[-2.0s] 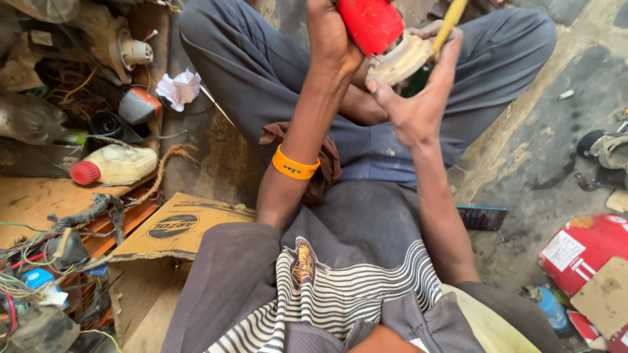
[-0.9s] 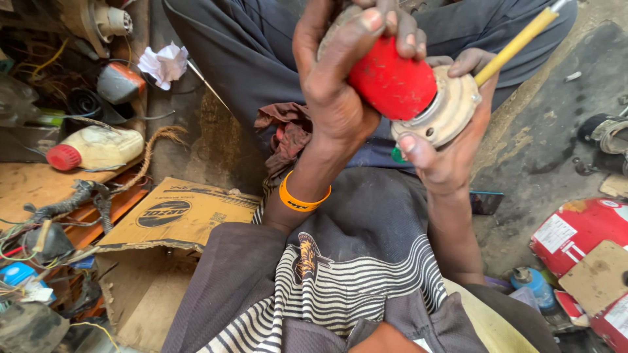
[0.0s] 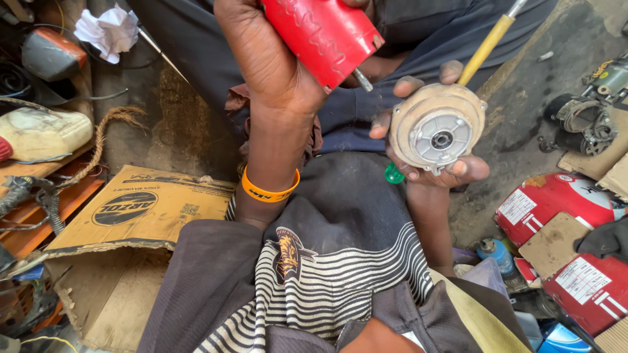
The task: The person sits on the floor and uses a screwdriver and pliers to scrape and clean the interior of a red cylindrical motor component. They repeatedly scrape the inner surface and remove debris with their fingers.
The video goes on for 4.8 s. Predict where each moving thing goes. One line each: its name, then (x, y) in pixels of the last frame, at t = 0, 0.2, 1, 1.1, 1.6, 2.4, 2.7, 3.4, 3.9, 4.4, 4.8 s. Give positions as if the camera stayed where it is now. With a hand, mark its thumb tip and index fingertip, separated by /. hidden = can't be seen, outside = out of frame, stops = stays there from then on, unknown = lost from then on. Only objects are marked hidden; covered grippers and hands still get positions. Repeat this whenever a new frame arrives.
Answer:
red cylindrical motor housing: (322, 35) (314, 35) (313, 2) (302, 1) (276, 8) (338, 8) (334, 18) (335, 38) (320, 40) (326, 31) (322, 23)
round beige metal end cap: (438, 129) (427, 125) outside outside outside outside stops
green-handled screwdriver with yellow shaft: (469, 74) (461, 67) (413, 33) outside outside (366, 95) (366, 90) (349, 81) stops
copper-wound motor armature: (361, 78) (354, 79) (336, 31) (329, 30) (311, 43) (354, 39) (350, 71) hidden hidden (340, 63) (332, 44)
right hand: (463, 167)/(453, 75) (457, 157)/(445, 75) outside outside outside (368, 100)/(373, 78) (364, 92)/(372, 64) (344, 88)/(344, 93) (339, 85)/(343, 112) (375, 92)/(355, 111) (353, 84)/(348, 91)

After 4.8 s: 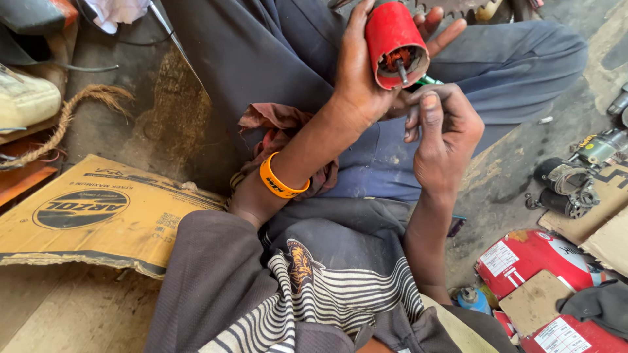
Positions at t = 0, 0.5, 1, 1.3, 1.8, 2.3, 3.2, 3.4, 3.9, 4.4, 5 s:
red cylindrical motor housing: (395, 44) (395, 44) (428, 89) (441, 121) (431, 100) (403, 59) (361, 27) (364, 28) (370, 18) (370, 22) (371, 23)
pink-handled pliers: outside outside outside outside outside outside outside outside (606, 94) (485, 137) (378, 122)
copper-wound motor armature: (398, 63) (395, 58) hidden hidden hidden hidden (367, 56) (370, 54) (375, 45) (373, 51) (373, 51)
left hand: outside/(405, 21) outside/(409, 15) (398, 70)/(454, 30) (422, 139)/(458, 83) (459, 118)/(451, 75) outside/(395, 11) outside outside outside outside outside
right hand: (431, 94)/(415, 102) (420, 94)/(407, 104) (412, 114)/(405, 111) (411, 131)/(427, 94) (419, 123)/(411, 104) (413, 103)/(402, 130) outside outside (578, 155)/(579, 156) (479, 166)/(476, 135) (387, 157)/(377, 155)

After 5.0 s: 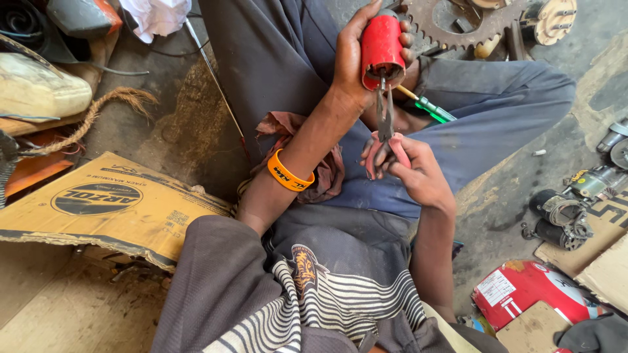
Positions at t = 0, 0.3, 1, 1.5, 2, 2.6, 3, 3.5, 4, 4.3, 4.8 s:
red cylindrical motor housing: (382, 51) (385, 54) (380, 60) (373, 57) (369, 54) (406, 219) (402, 190) (374, 65) (395, 63) (393, 67) (390, 62)
pink-handled pliers: (385, 135) (382, 135) (375, 153) (379, 145) (376, 147) (387, 154) (395, 160) (406, 167) (433, 108) (427, 105) (434, 100)
copper-wound motor armature: (382, 75) (382, 78) (374, 101) (373, 82) (367, 91) (372, 87) (375, 85) (378, 82) (409, 72) (407, 75) (405, 67)
left hand: (371, 1)/(398, 17) outside/(405, 22) (389, 4)/(401, 15) (369, 15)/(389, 31) (353, 10)/(388, 33) (417, 206)/(494, 229) (408, 132)/(470, 175) (350, 22)/(376, 34) (352, 33)/(388, 29) (354, 36)/(391, 33) (348, 35)/(381, 32)
right hand: (390, 171)/(381, 168) (382, 166)/(374, 149) (369, 171)/(360, 168) (378, 174)/(366, 162) (371, 180)/(364, 169) (380, 189)/(377, 180) (378, 198)/(374, 179) (394, 194)/(393, 188) (433, 131)/(435, 140) (432, 128)/(434, 131) (427, 123)/(434, 125)

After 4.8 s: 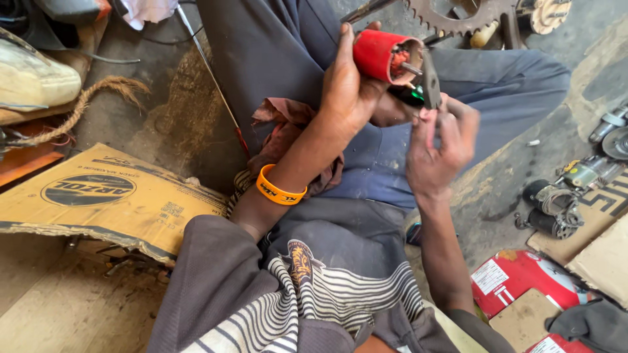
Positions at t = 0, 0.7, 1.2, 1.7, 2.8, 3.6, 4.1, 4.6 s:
red cylindrical motor housing: (387, 57) (381, 59) (373, 57) (371, 61) (376, 80) (375, 79) (366, 74) outside
pink-handled pliers: (432, 95) (434, 100) (430, 99) (453, 144) (378, 153) (373, 151) (371, 161) (375, 196)
copper-wound motor armature: (401, 63) (398, 65) (391, 67) (380, 76) (376, 99) (376, 98) (367, 101) (379, 160)
left hand: (344, 29)/(378, 26) (335, 29)/(365, 25) (331, 28)/(361, 22) (337, 21)/(365, 19) (380, 33)/(394, 49) (377, 30)/(392, 47) (366, 23)/(378, 31) outside
right hand: (424, 118)/(431, 121) (430, 119)/(437, 119) (424, 118)/(429, 121) (440, 163)/(428, 158) (391, 166)/(366, 162) (387, 164)/(361, 155) (379, 169)/(362, 175) (381, 206)/(367, 214)

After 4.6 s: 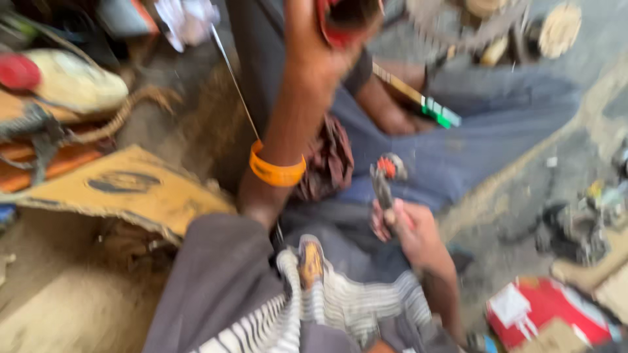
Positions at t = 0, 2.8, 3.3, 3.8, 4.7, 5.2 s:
red cylindrical motor housing: (348, 18) hidden hidden (484, 99) (528, 224) (538, 220)
pink-handled pliers: (385, 198) (369, 210) (369, 210) (378, 215) stops
copper-wound motor armature: (390, 168) (354, 177) stops
right hand: (390, 212)/(376, 220) (378, 209)/(383, 203) (379, 208)/(386, 201) (490, 139)/(517, 125) (500, 204)/(563, 205) (522, 197)/(567, 189)

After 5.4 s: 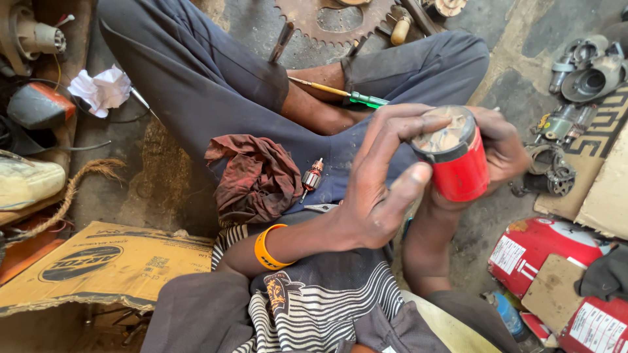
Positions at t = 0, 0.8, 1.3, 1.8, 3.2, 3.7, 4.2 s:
red cylindrical motor housing: (452, 155) (393, 160) (396, 163) (380, 141) (379, 134) (387, 139) (381, 135)
left hand: (422, 169)/(431, 130) (379, 175)/(400, 131) (379, 182)/(403, 136) (367, 104)/(385, 104) (353, 102)/(376, 100) (361, 107)/(377, 111) (353, 103)/(369, 109)
right hand: (441, 138)/(464, 117) (396, 142)/(375, 141) (392, 154)/(394, 129) (377, 140)/(378, 100) (358, 184)/(359, 165) (363, 160)/(367, 148) (356, 159)/(355, 149)

